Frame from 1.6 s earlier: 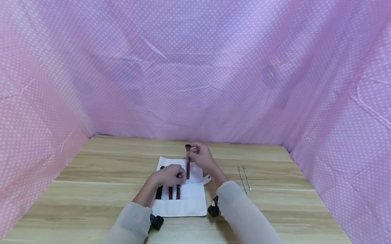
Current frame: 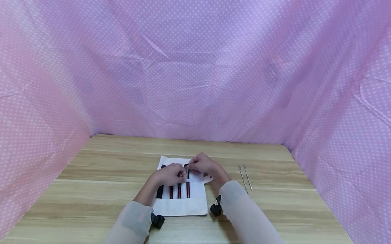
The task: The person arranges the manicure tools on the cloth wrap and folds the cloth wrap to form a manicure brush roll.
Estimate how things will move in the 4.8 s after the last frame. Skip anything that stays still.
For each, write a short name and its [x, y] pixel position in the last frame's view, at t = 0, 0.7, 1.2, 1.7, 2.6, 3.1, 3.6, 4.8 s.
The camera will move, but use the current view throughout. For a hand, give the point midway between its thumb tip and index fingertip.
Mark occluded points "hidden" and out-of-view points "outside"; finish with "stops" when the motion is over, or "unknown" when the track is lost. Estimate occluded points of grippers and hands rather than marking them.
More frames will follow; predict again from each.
left hand: [183, 182] [183, 182] [183, 182] [184, 182] [193, 179] [192, 183] stops
right hand: [186, 170] [190, 174] [191, 174] [207, 162] [242, 165] [242, 167] [243, 167] [248, 160]

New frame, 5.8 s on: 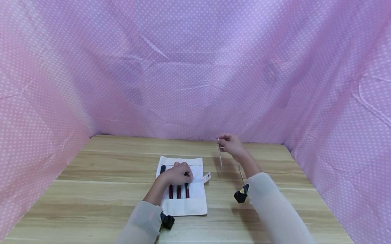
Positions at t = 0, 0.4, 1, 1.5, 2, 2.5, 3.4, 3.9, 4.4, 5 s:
slim metal manicure tool: [220, 153] [206, 156] [197, 161] [193, 164] [194, 164] [193, 169] [194, 177] [194, 183] [194, 186] [194, 188]
right hand: [217, 140] [203, 141] [196, 147] [192, 151] [192, 152] [190, 158] [193, 164] [193, 170] [194, 174] [197, 165]

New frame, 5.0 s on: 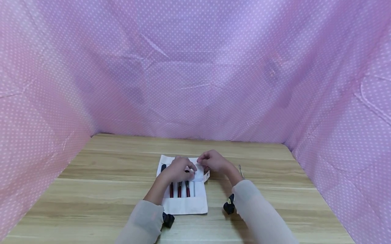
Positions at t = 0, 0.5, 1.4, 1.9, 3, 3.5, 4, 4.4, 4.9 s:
slim metal manicure tool: [241, 172] [241, 172] [241, 172] [244, 179] [223, 158] [209, 154] [202, 160] [201, 166] [200, 171]
left hand: [194, 175] [198, 181] [197, 184] [196, 182] stops
right hand: [197, 164] [210, 159] [241, 168] [237, 171] [220, 150] [208, 145] [201, 152] [199, 156] [198, 161]

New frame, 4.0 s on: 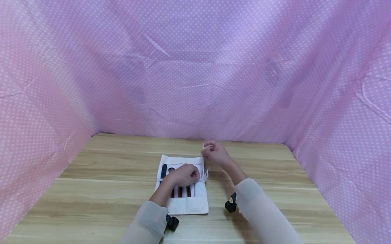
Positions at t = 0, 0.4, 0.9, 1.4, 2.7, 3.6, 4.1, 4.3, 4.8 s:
red-handled brush: [188, 188] [188, 188] [188, 188] [188, 188] [188, 188] [188, 182] [187, 183] [190, 182] [194, 180]
slim metal manicure tool: [195, 187] [195, 187] [195, 187] [195, 187] [195, 187] [194, 180] [193, 176] [194, 174] [197, 175]
slim metal manicure tool: [202, 159] [201, 165] [200, 170] [200, 177] [201, 184] [199, 178] [199, 174] stops
left hand: [195, 182] [195, 182] [194, 180] [193, 180] [197, 179] [186, 163] [182, 165] [177, 167] [172, 174]
right hand: [201, 151] [199, 155] [199, 160] [198, 163] [203, 166] [186, 185] [189, 197] [197, 191] [204, 180]

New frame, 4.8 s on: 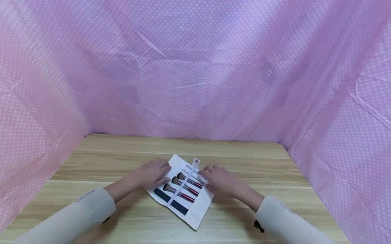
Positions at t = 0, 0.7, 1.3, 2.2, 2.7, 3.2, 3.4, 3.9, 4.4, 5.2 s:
white cloth wrap: [183, 190] [185, 191] [190, 189] [200, 178] [205, 175] [204, 175] [204, 172] stops
red-handled brush: [190, 181] [188, 182] [193, 179] [204, 170] [208, 167] stops
slim metal manicure tool: [192, 176] [192, 177] [193, 174] [204, 166] [208, 164] stops
slim metal manicure tool: [195, 172] [196, 172] [193, 169] [203, 162] [207, 159] stops
left hand: [167, 175] [167, 180] [168, 193] [181, 184] [185, 180] [177, 196] [176, 188] [179, 170] [177, 173] [189, 179]
right hand: [200, 181] [186, 203] [203, 198] [218, 185] [223, 182] [227, 194] [229, 187] [225, 172] [225, 172] [221, 180]

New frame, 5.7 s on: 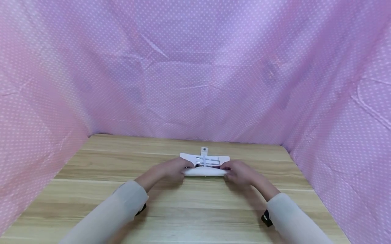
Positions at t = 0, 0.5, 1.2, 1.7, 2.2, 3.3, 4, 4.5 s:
white cloth wrap: [205, 167] [205, 162] [204, 159] [205, 160] [205, 170] stops
left hand: [187, 173] [186, 159] [185, 156] [184, 157] [182, 167] [195, 167] stops
right hand: [222, 174] [221, 159] [222, 155] [222, 157] [224, 167] [205, 161] [205, 164] [205, 167]

